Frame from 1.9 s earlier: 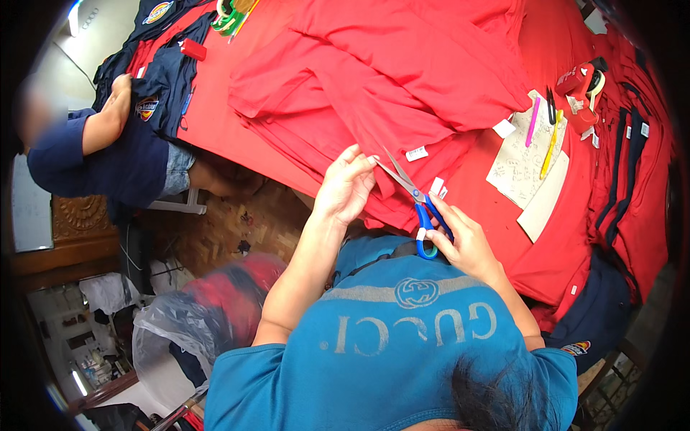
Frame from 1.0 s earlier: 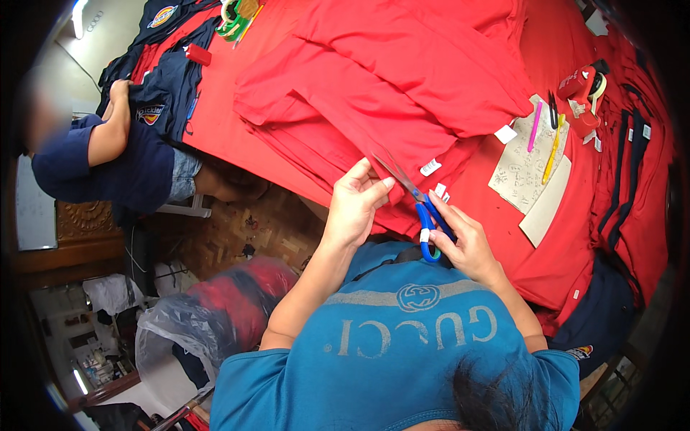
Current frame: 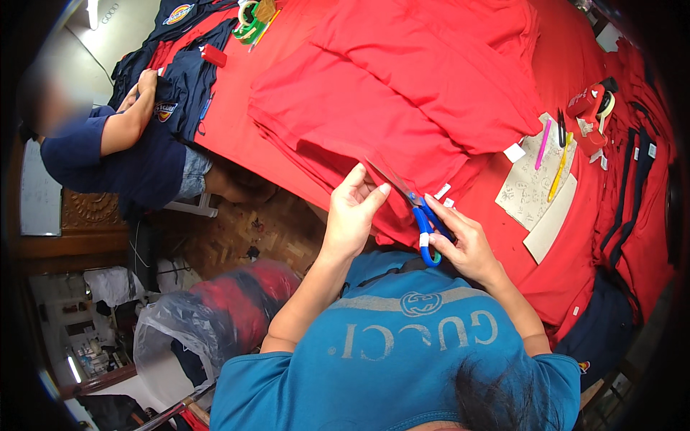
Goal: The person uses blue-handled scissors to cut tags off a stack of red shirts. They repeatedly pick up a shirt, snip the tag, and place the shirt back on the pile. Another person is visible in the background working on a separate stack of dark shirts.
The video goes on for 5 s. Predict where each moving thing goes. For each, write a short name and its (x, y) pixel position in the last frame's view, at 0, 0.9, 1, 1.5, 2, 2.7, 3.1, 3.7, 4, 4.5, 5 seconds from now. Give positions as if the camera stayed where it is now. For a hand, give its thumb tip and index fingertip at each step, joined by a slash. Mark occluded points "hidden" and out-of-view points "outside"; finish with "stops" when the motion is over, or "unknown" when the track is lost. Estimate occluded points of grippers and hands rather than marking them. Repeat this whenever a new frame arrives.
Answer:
blue-handled scissors: (417, 201) (431, 195) (405, 213) (407, 225) (400, 166) (331, 127) (331, 126) (327, 124) (319, 118) stops
red shirt: (358, 121) (353, 134) (355, 134) (355, 139) (353, 132) (350, 120) (347, 122) (346, 120) (344, 117) stops
left hand: (390, 186)/(388, 160) (405, 214)/(408, 203) (392, 239)/(392, 234) (278, 133)/(287, 143) (284, 117)/(281, 109) (290, 110)/(288, 94) (294, 111)/(290, 94) (284, 110)/(280, 96) (287, 110)/(284, 100) (277, 101)/(274, 86) (271, 96)/(267, 79)
right hand: (434, 233)/(428, 197) (444, 237)/(438, 186) (429, 244)/(419, 196) (438, 242)/(413, 211) (417, 200)/(411, 165) (351, 157)/(349, 121) (352, 149)/(345, 125) (347, 142)/(337, 122) (340, 136)/(334, 114) (336, 136)/(329, 106) (339, 137)/(333, 105)

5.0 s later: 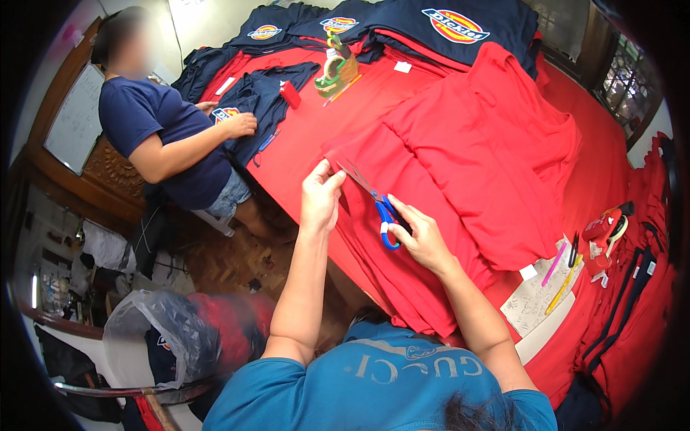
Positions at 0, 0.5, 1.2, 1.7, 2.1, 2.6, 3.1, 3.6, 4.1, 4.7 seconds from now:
blue-handled scissors: (378, 199) (382, 195) (392, 263) (463, 303) (449, 312) (591, 227) (440, 257) (426, 285) (464, 293) (474, 307)
red shirt: (401, 209) (401, 208) (394, 222) (394, 222) (401, 229) (489, 207) stops
left hand: (344, 170)/(344, 152) (356, 180)/(354, 158) (316, 168)/(314, 161) (302, 188)/(289, 187) (313, 153)/(301, 156) (413, 115)/(397, 82) (406, 249)/(396, 218) (319, 153)/(309, 151) (373, 250)/(363, 262) (384, 276)/(372, 291)
right hand: (390, 226)/(393, 196) (397, 224)/(393, 200) (404, 293)/(402, 257) (465, 335)/(467, 297) (464, 332)/(455, 303) (578, 247)/(596, 225) (447, 283)/(451, 253) (432, 308)/(434, 280) (462, 315)/(467, 288) (468, 333)/(478, 304)

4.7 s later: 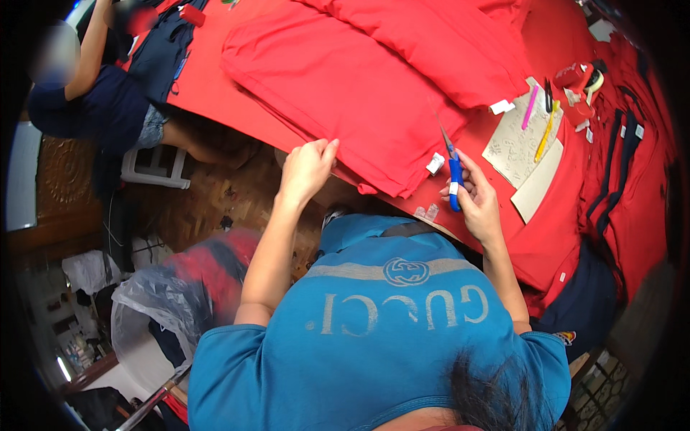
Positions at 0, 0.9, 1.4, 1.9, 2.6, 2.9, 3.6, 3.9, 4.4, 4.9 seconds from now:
blue-handled scissors: (453, 156) (440, 156) (445, 147) (428, 152) (415, 176) (413, 179) (416, 168) (415, 171) stops
red shirt: (345, 97) (341, 91) (339, 92) (349, 87) (349, 75) (352, 72) (349, 71) (348, 73) (345, 71) (342, 74)
left hand: (337, 144)/(329, 166) (359, 160)/(354, 172) (359, 158)/(354, 170) (351, 113)/(360, 111) (371, 121)/(373, 114) (373, 136)/(373, 113) (382, 128)/(373, 114) (375, 123)/(376, 108) (378, 138)/(375, 116) (372, 139)/(372, 124)
right hand: (455, 188)/(456, 153) (443, 196)/(444, 153) (447, 187)/(450, 142) (437, 191)/(432, 155) (423, 217)/(434, 174) (422, 218)/(431, 175) (425, 205)/(430, 166) (424, 206)/(430, 169) (428, 206)/(424, 168) (429, 203)/(420, 170)

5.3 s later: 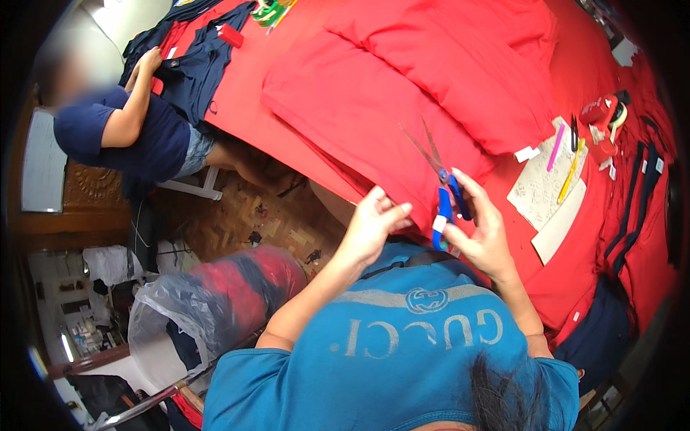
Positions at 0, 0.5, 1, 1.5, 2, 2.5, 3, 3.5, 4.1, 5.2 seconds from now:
blue-handled scissors: (444, 179) (409, 181) (407, 161) (310, 94) (317, 90) (314, 89) (317, 84) (368, 141) (453, 169) (386, 206)
red shirt: (372, 124) (376, 116) (368, 117) (357, 109) (351, 105) (352, 105) (352, 101) (345, 119) (367, 127) (347, 122)
left hand: (408, 202)/(406, 185) (296, 94)/(311, 90) (261, 88)/(274, 90) (270, 84)/(267, 73) (281, 78)/(274, 65) (287, 79)/(281, 65) (293, 80)/(285, 72) (249, 104)/(242, 101) (289, 100)/(284, 95) (330, 187)/(332, 188)
right hand: (445, 228)/(455, 172) (427, 208)/(419, 172) (426, 186)/(416, 149) (326, 117)/(319, 84) (336, 111)/(327, 84) (333, 114)/(326, 81) (337, 107)/(329, 75) (392, 164)/(374, 136) (466, 204)/(465, 165) (414, 224)/(384, 190)

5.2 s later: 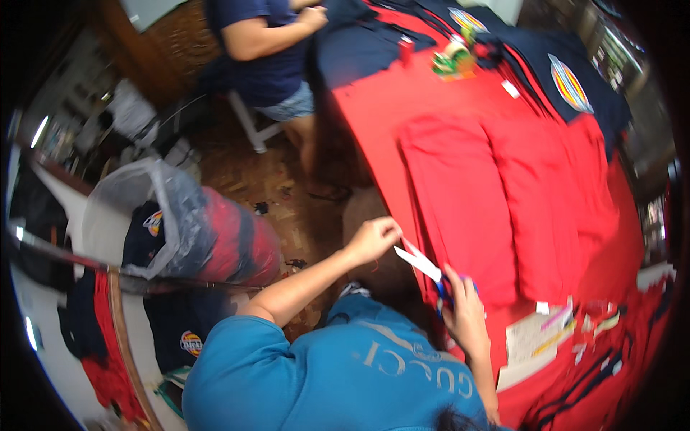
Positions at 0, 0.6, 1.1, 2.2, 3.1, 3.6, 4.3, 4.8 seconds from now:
blue-handled scissors: (440, 279) (480, 276) (470, 283) (482, 310) (459, 321) (463, 319) stops
red shirt: (461, 205) (461, 207) (461, 211) (540, 220) stops
red shirt: hidden hidden hidden (463, 228) (470, 227) (476, 226) (481, 224) (481, 224)
left hand: (400, 233)/(398, 235) (446, 308)/(458, 302) (467, 292)/(472, 294) (432, 258)/(415, 268) (453, 281)/(462, 274) (460, 286)/(467, 277) (463, 289)/(471, 274) (464, 287)/(473, 271)
right hand: (446, 305)/(450, 268) (480, 292)/(486, 258) (473, 305)/(481, 273) (468, 328)/(484, 309) (444, 349)/(469, 327) (449, 345)/(473, 323) (450, 347)/(467, 325) (455, 342)/(466, 320)

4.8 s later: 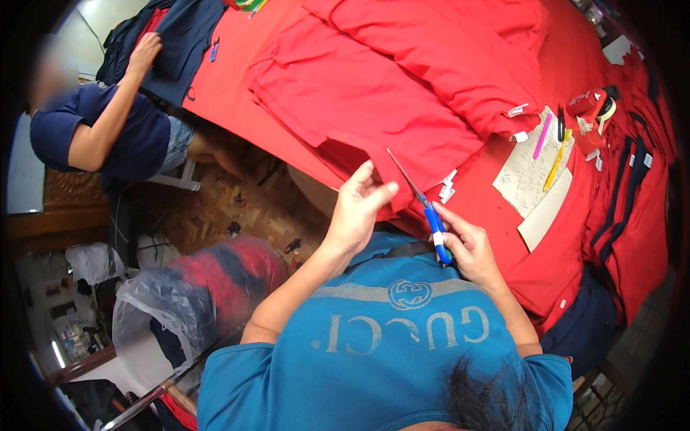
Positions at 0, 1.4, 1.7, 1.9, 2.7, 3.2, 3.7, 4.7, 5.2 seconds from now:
blue-handled scissors: (427, 206) (404, 188) (395, 184) (396, 178) (388, 173) (392, 173) (399, 180) (374, 155) (372, 151)
red shirt: (364, 106) (358, 109) (356, 106) (357, 104) (355, 103) (357, 104) (358, 106) (354, 99) (353, 95)
left hand: (394, 183)/(395, 159) (373, 177)/(368, 150) (361, 168)/(356, 143) (364, 170)/(360, 144) (361, 161)/(356, 138) (348, 150)/(355, 137) (351, 152)/(354, 138) (343, 140)/(336, 115) (331, 130)/(327, 113)
right hand: (439, 239)/(436, 207) (422, 221)/(416, 189) (415, 216)/(409, 181) (417, 208)/(407, 178) (408, 206)/(401, 172) (412, 204)/(407, 171) (416, 213)/(415, 176) (394, 190)/(392, 150) (393, 181)/(387, 151)

